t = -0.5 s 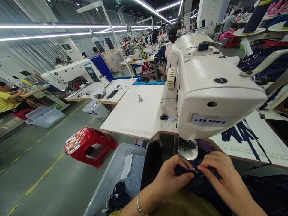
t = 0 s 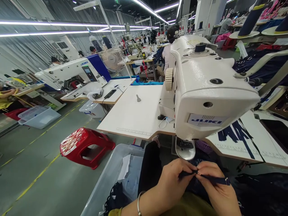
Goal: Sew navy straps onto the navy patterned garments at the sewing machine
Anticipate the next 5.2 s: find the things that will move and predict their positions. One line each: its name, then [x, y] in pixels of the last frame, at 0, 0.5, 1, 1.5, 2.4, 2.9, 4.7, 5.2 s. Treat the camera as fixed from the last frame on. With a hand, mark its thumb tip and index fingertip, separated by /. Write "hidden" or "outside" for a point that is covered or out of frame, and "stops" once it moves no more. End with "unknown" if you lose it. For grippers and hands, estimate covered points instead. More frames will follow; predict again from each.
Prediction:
navy patterned garment: [196, 186] [194, 184] [191, 181] [194, 176] [199, 171] [200, 170] [151, 161] [192, 179]
navy strap with metal slider: [213, 179] [212, 184] [199, 156] [196, 147] hidden hidden hidden hidden
left hand: [195, 176]/[192, 177] [193, 174]/[190, 176] [187, 164]/[181, 160] [184, 167]/[192, 162] [192, 160]/[190, 146] [192, 158]/[189, 146] [143, 164]/[142, 159] [184, 172]/[182, 172]
right hand: [198, 173]/[199, 174] [197, 176]/[196, 177] [191, 159]/[189, 156] [189, 148]/[192, 144] [189, 132]/[186, 134] [194, 132]/[186, 136] unknown

